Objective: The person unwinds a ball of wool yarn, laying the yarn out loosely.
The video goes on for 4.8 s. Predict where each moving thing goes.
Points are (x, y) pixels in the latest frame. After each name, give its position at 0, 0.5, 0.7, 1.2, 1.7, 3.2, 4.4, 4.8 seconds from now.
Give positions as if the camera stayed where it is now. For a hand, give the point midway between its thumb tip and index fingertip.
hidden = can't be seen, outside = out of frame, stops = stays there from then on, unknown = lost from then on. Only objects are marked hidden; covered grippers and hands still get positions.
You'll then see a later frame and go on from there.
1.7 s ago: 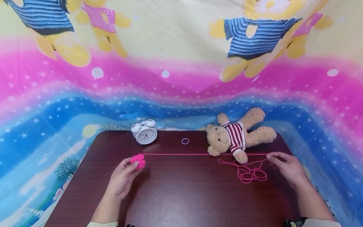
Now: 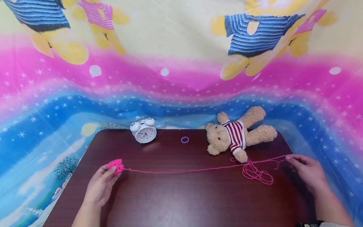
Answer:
pink ball of yarn: (116, 166) (120, 165) (122, 165) (126, 164) (128, 163) (135, 162) (148, 161) (152, 160)
left hand: (112, 165) (117, 163) (119, 163) (122, 162) (124, 161) (133, 160) (144, 160) (148, 159)
right hand: (281, 157) (269, 157) (264, 157) (252, 158) (242, 160) (223, 159) (191, 164) (183, 165)

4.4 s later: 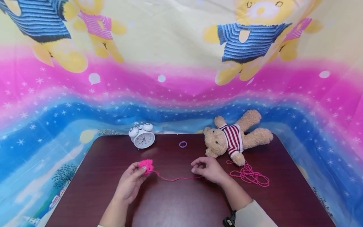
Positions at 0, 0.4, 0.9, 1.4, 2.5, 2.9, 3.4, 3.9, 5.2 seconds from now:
pink ball of yarn: (146, 166) (151, 165) (157, 164) (162, 164) (156, 164) (153, 165) (149, 165) (146, 165) (136, 167)
left hand: (143, 165) (147, 164) (153, 162) (158, 163) (153, 163) (149, 163) (145, 164) (142, 164) (133, 165)
right hand: (189, 168) (181, 169) (172, 170) (166, 172) (183, 165) (192, 162) (201, 161) (211, 160) (241, 161)

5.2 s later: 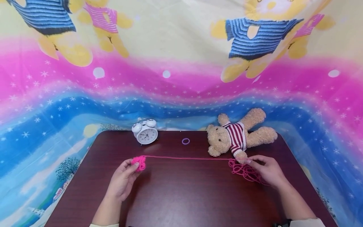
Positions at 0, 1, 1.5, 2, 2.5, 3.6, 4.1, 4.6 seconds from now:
pink ball of yarn: (139, 163) (133, 163) (130, 164) (122, 164) (116, 165) (128, 163) (131, 162) (135, 162)
left hand: (136, 161) (129, 162) (126, 161) (117, 162) (111, 163) (123, 160) (126, 160) (131, 159)
right hand: (244, 160) (267, 160) (276, 161) (283, 163) (277, 164) (254, 164) (248, 161) (235, 159)

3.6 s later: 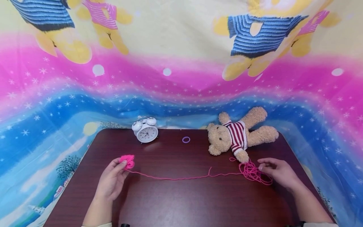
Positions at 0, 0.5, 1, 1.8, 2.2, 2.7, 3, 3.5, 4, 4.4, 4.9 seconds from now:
pink ball of yarn: (128, 161) (131, 161) (135, 161) (141, 161) (146, 161) (152, 160) (156, 161) (162, 160) stops
left hand: (123, 159) (126, 159) (131, 158) (137, 159) (141, 159) (147, 159) (152, 158) (158, 158) stops
right hand: (255, 164) (248, 161) (236, 158) (219, 159) (210, 159) (198, 161) (190, 164) (178, 168) (169, 171) (167, 173) (172, 170)

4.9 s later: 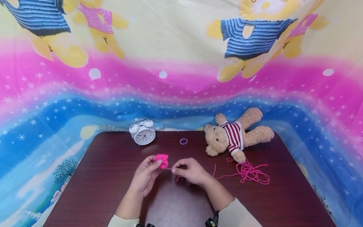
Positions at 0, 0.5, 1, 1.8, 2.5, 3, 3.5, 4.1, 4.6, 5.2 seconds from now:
pink ball of yarn: (162, 161) (160, 162) (158, 162) (155, 160) (157, 165) (154, 166) (151, 163) (149, 163) (145, 164) (141, 162)
left hand: (157, 160) (155, 160) (152, 161) (150, 160) (153, 160) (153, 159) (150, 161) (147, 162) (144, 162) (139, 160)
right hand: (169, 171) (178, 162) (188, 160) (201, 159) (204, 157) (204, 155) (213, 152) (226, 150) (234, 150) (246, 151)

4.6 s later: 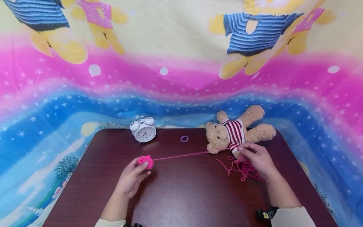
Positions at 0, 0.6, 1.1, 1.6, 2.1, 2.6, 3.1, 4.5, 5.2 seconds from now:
pink ball of yarn: (146, 162) (141, 160) (138, 160) (134, 162) (126, 163) (112, 163) (97, 164) (113, 161) (121, 159)
left hand: (145, 160) (140, 157) (137, 158) (133, 157) (125, 159) (112, 159) (96, 158) (114, 157) (122, 155)
right hand: (236, 148) (247, 150) (255, 152) (265, 154) (275, 157) (281, 158) (286, 159) (259, 159) (250, 158)

